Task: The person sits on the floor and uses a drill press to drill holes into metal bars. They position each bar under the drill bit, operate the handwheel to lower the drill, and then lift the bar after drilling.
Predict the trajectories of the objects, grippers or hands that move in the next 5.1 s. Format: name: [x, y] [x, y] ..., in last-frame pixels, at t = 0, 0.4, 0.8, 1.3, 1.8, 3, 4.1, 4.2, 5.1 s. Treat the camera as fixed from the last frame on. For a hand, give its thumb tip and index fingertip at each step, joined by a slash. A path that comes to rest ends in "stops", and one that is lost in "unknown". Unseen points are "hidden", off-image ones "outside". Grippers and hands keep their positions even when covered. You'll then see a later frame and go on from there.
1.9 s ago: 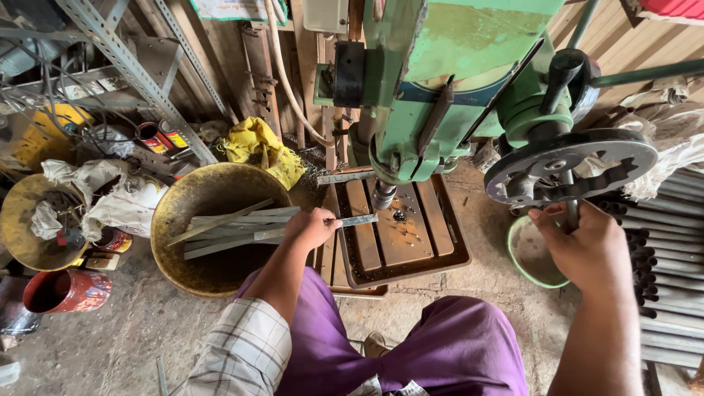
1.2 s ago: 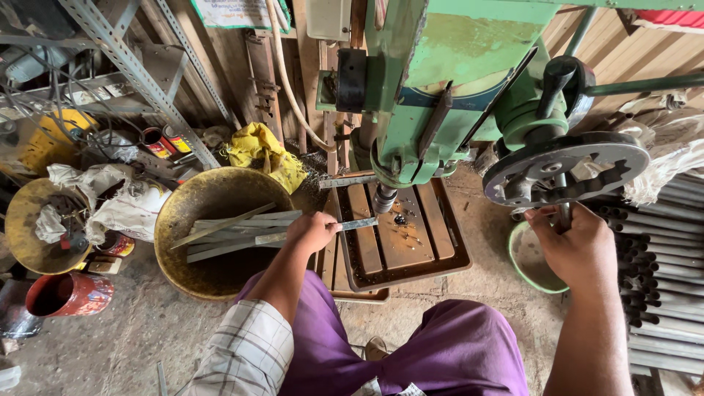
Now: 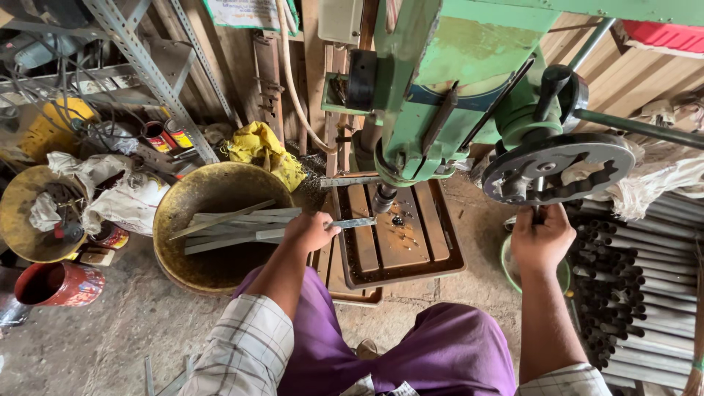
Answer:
flat gray metal bar: [334, 224] [333, 225] [333, 224] [334, 222] [322, 236] [336, 234] [336, 224] [335, 224] [330, 223]
spoked drill press feed handle: [569, 99] [575, 100] [575, 101] [582, 105] [564, 95] stops
left hand: [340, 229]/[330, 227] [339, 229]/[330, 226] [339, 228]/[330, 227] [339, 228]/[331, 226] [323, 244]/[329, 237] [335, 232]/[320, 224] [336, 221]/[328, 223] [336, 221]/[328, 224] [338, 229]/[330, 225]
right hand: [533, 205]/[532, 206] [531, 201]/[529, 208] [522, 197]/[526, 201] [509, 191]/[513, 190] [539, 222]/[553, 219] [529, 216]/[539, 218] [519, 215]/[528, 215] [519, 214]/[528, 215] [525, 202]/[524, 216]

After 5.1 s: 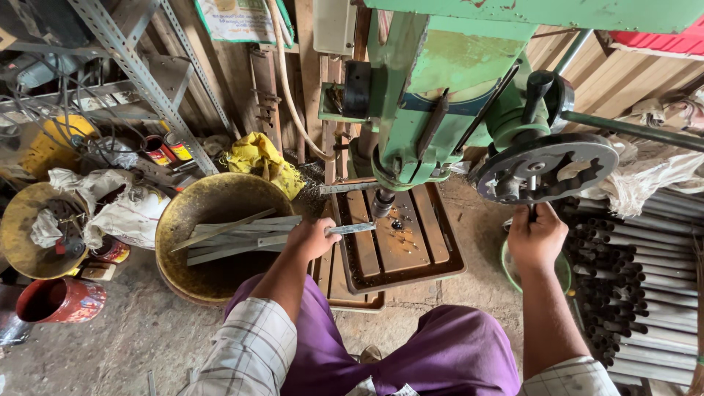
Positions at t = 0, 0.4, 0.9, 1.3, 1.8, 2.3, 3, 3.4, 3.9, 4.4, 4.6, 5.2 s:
flat gray metal bar: [332, 230] [332, 229] [333, 230] [335, 231] [313, 233] hidden hidden hidden hidden hidden hidden hidden
flat gray metal bar: hidden hidden hidden hidden hidden hidden [229, 239] [250, 246] [335, 234] stops
spoked drill press feed handle: [557, 102] [558, 99] [556, 103] [565, 106] [540, 95] [585, 228] [586, 105] [561, 98] [552, 103] stops
left hand: [340, 236]/[333, 231] [337, 234]/[335, 228] [338, 235]/[335, 232] [340, 236]/[335, 230] [321, 238]/[316, 234] [217, 294]/[211, 288] [239, 247]/[241, 249] [247, 245]/[243, 243] [331, 233]/[329, 233] [334, 227]/[334, 229] stops
right hand: [524, 204]/[524, 218] [522, 200]/[526, 218] [520, 197]/[522, 215] [514, 198]/[515, 206] [540, 213]/[539, 208] [558, 208]/[546, 206] [570, 211]/[569, 235] [552, 207]/[551, 220] [541, 211]/[542, 222] [542, 206]/[542, 222] [542, 205]/[537, 218] [536, 203]/[533, 216]

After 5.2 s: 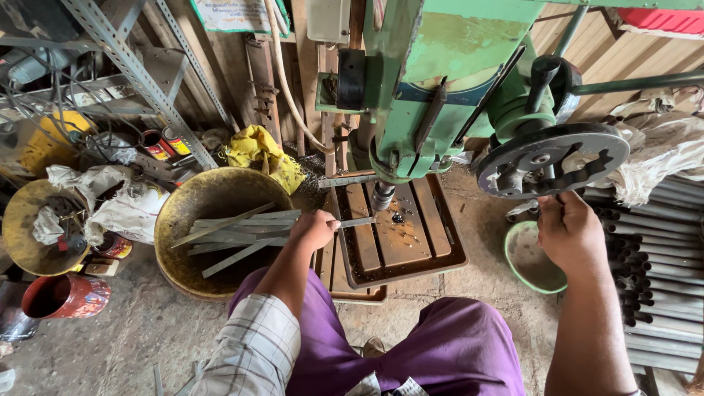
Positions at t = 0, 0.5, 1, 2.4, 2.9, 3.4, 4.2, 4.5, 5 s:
flat gray metal bar: [339, 224] [340, 225] [340, 224] [340, 226] [337, 229] [307, 198] [306, 237] [283, 209] [328, 228]
left hand: [337, 222]/[337, 225] [339, 223]/[337, 224] [339, 222]/[336, 224] [339, 224]/[335, 226] [336, 225]/[333, 231] [310, 202]/[305, 203] [317, 232]/[311, 215] [283, 218]/[289, 213] [331, 221]/[309, 230]
right hand: [544, 197]/[540, 209] [532, 192]/[532, 198] [529, 189]/[530, 198] [520, 190]/[518, 177] [562, 208]/[562, 212] [544, 208]/[547, 209] [545, 207]/[544, 210] stops

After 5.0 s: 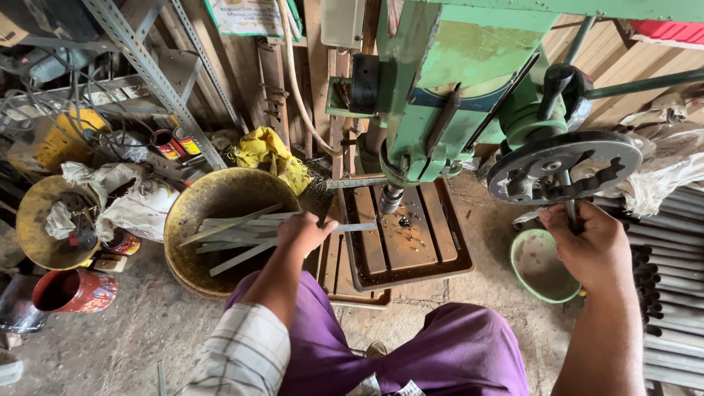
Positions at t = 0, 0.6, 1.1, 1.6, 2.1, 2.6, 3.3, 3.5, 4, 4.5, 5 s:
flat gray metal bar: [333, 229] [341, 226] [342, 226] [342, 225] [340, 225] [338, 226] [339, 225] [339, 225] [338, 227] [312, 238] [302, 230]
left hand: [336, 222]/[314, 230] [344, 221]/[322, 225] [345, 221]/[322, 225] [344, 220]/[322, 225] [343, 221]/[325, 223] [345, 229]/[340, 226] [346, 229]/[341, 226] [346, 229]/[342, 225] [345, 230]/[341, 228] [307, 237]/[308, 239] [294, 223]/[290, 226]
right hand: [548, 212]/[547, 217] [543, 208]/[548, 216] [545, 208]/[549, 221] [543, 207]/[543, 211] [534, 198]/[537, 203] [528, 194]/[531, 202] [527, 195]/[530, 208] [526, 194]/[527, 208] [531, 204]/[540, 217] [551, 215]/[555, 219] [550, 220]/[552, 217]

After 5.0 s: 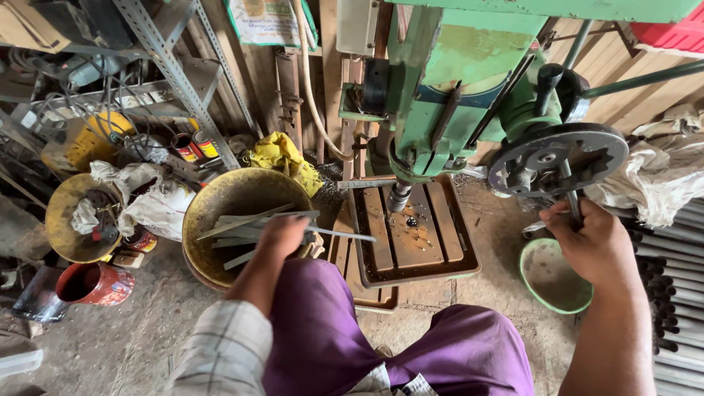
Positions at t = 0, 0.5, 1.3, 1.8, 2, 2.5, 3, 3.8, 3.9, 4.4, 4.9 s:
flat gray metal bar: [242, 260] [242, 260] [271, 222] [356, 240] [361, 233] [350, 210] [357, 212] [357, 213] [356, 214] [352, 215] [351, 215]
left hand: [304, 222]/[299, 225] [212, 286]/[211, 276] [273, 227]/[278, 224] [357, 245]/[342, 244] [361, 238]/[343, 241] [347, 215]/[330, 219] [355, 219]/[335, 219] stops
right hand: [550, 217]/[552, 215] [543, 210]/[549, 220] [535, 213]/[547, 219] [531, 211]/[541, 214] [530, 211]/[540, 211] [528, 209]/[542, 212] [529, 211]/[541, 215] [524, 199]/[533, 211] [521, 200]/[534, 211] [535, 202]/[541, 212] [531, 195]/[534, 204]

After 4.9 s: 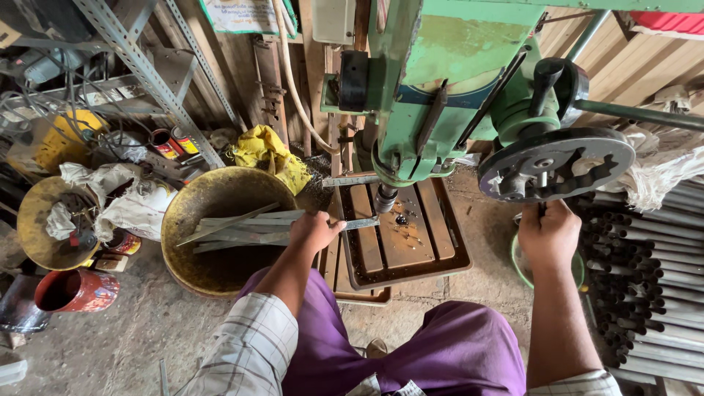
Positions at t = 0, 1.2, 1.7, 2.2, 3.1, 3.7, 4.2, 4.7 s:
flat gray metal bar: [342, 225] [336, 226] [334, 222] [331, 225] [312, 218] [319, 206] [340, 233] [343, 229]
left hand: [346, 224]/[327, 222] [340, 232]/[334, 226] [338, 230]/[332, 224] [337, 231]/[332, 227] [315, 222]/[314, 222] [328, 208]/[316, 205] [343, 230]/[328, 223] [350, 226]/[328, 231]
right hand: [532, 197]/[535, 206] [527, 191]/[530, 199] [525, 196]/[521, 209] [548, 214]/[550, 212] [546, 218]/[557, 223] [546, 219]/[553, 224] stops

